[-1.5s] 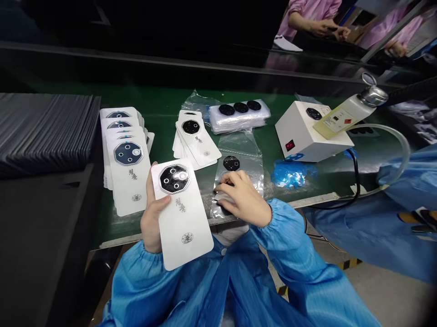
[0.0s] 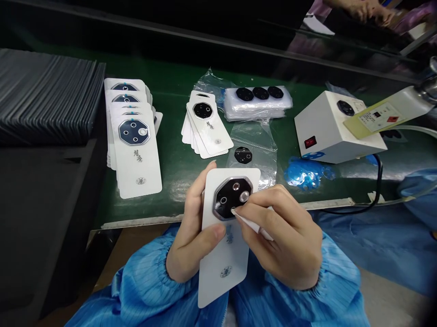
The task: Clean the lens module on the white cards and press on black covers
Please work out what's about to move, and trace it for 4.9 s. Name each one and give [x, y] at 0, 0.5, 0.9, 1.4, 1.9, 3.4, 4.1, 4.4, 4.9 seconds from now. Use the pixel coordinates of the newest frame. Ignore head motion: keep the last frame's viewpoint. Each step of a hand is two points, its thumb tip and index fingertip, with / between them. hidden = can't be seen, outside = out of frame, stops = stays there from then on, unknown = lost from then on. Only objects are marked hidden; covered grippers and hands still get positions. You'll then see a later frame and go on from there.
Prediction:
white card with lens module: [228, 233] [230, 233] [230, 232] [230, 232] [230, 232] [235, 255] [236, 242] [235, 240] [233, 238]
left hand: [228, 219]/[210, 169] [229, 220]/[209, 171] [229, 218]/[215, 172] [231, 220]/[220, 172] [231, 219]/[224, 173] [230, 240]/[210, 168] [234, 231]/[223, 177] [236, 229]/[231, 180] [234, 223]/[232, 179]

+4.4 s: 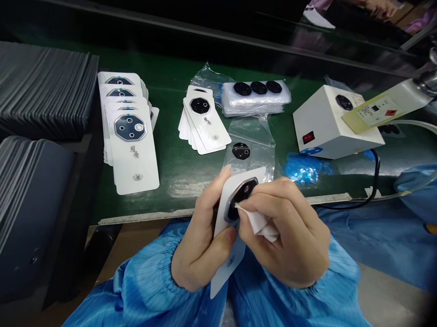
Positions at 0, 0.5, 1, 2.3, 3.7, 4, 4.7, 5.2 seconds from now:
white card with lens module: [230, 231] [228, 229] [227, 231] [225, 234] [235, 260] [235, 260] [233, 233] [230, 230]
white cleaning wipe: [258, 223] [253, 219] [251, 220] [251, 221] hidden hidden [265, 232] [258, 224]
left hand: [232, 222]/[225, 172] [230, 216]/[227, 171] [227, 216]/[226, 171] [226, 214]/[231, 172] [231, 242]/[208, 167] [230, 239]/[210, 168] [230, 225]/[222, 178] [228, 221]/[227, 179]

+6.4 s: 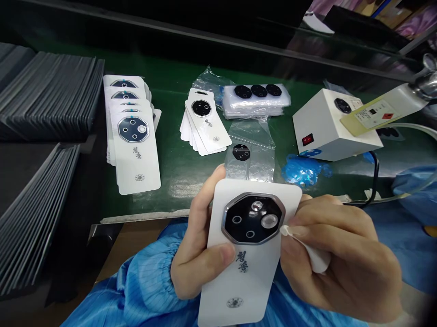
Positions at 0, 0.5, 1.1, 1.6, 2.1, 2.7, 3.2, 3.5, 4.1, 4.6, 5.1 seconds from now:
white card with lens module: [244, 256] [243, 255] [244, 255] [195, 215] [238, 249] [244, 256] [245, 254] [245, 256] [246, 257] [244, 258] [243, 255]
white cleaning wipe: [310, 252] [305, 248] [301, 244] [244, 183] hidden hidden hidden hidden hidden hidden hidden
left hand: [236, 241]/[220, 174] [235, 237]/[223, 171] [232, 233]/[221, 169] [190, 189]/[151, 142] [235, 232]/[197, 163] [235, 236]/[186, 159] [235, 243]/[202, 166] [238, 247]/[205, 171] [239, 246]/[202, 167] [237, 242]/[191, 163] [234, 242]/[178, 163]
right hand: [284, 225]/[290, 240] [279, 226]/[290, 239] [276, 221]/[285, 233] [243, 183]/[245, 182] [241, 159]/[244, 148] [242, 160]/[245, 148] [242, 160]/[245, 149] [242, 159]/[246, 148] [242, 159]/[247, 148] [242, 160]/[244, 144] [243, 160]/[243, 142]

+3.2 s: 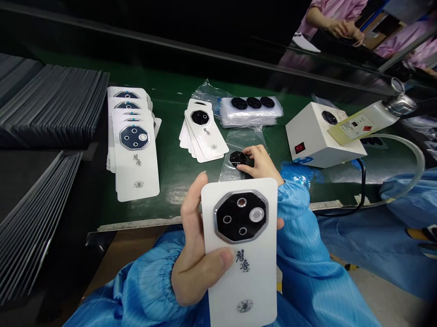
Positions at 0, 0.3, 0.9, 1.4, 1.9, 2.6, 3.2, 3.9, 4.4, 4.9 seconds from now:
white card with lens module: [242, 254] [242, 255] [242, 257] [241, 258] [239, 256] [239, 256] [234, 253] [229, 234] stops
black lens cover: [238, 159] [238, 159] [238, 159] [238, 159] [239, 159] [239, 160] [245, 154] [234, 200] stops
left hand: [233, 245]/[203, 175] [235, 249]/[206, 179] [236, 248]/[203, 176] [234, 244]/[192, 171] [232, 245]/[180, 172] [234, 246]/[192, 171] [228, 243]/[198, 178] [214, 198]/[210, 169] [218, 203]/[212, 171] [218, 204]/[212, 170]
right hand: [239, 167]/[241, 156] [239, 166]/[242, 156] [238, 166]/[243, 156] [238, 166]/[241, 151] [239, 166]/[239, 149] [240, 166]/[241, 151] [246, 163]/[248, 149] [233, 225]/[242, 187] [233, 220]/[239, 187] [236, 216]/[241, 187]

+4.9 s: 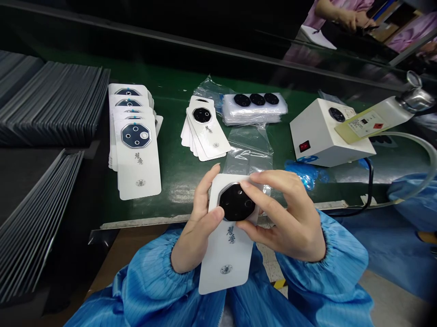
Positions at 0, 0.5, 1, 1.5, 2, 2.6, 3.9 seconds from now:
white card with lens module: [229, 233] [230, 233] [230, 236] [233, 238] stops
left hand: [220, 204]/[214, 169] [223, 202]/[220, 171] [222, 203]/[219, 171] [221, 205]/[218, 171] [220, 203]/[214, 170] [232, 218]/[217, 166] [229, 219]/[219, 164]
right hand: [238, 217]/[244, 187] [242, 216]/[244, 189] [239, 220]/[243, 191] [243, 225]/[247, 189] [241, 224]/[247, 188] [242, 226]/[246, 188] [243, 223]/[249, 188]

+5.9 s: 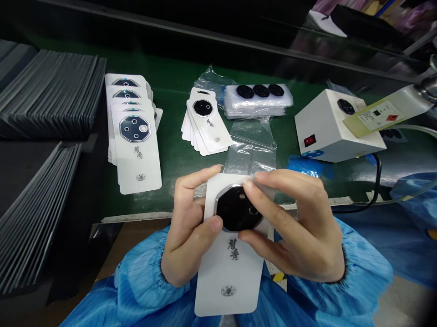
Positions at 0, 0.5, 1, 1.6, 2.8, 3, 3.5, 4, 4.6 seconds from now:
white card with lens module: [233, 244] [233, 243] [232, 238] [238, 230] [237, 228] [235, 228] [237, 227] [239, 231] [241, 230]
black lens cover: [239, 209] [240, 207] [240, 202] [244, 206] [239, 206] [238, 203] [241, 204] [242, 199] [241, 195]
left hand: [226, 211]/[219, 169] [228, 216]/[220, 164] [227, 206]/[218, 160] [228, 208]/[219, 161] [221, 206]/[223, 181] [220, 205]/[221, 179] [222, 206]/[228, 179] [228, 209]/[236, 228] [235, 210]/[242, 218]
right hand: [243, 226]/[245, 192] [242, 226]/[250, 186] [241, 222]/[247, 182] [266, 226]/[278, 173] [280, 189]/[270, 197] [265, 199]/[270, 201] [257, 200]/[271, 215] [264, 192]/[263, 203] [258, 201]/[269, 213]

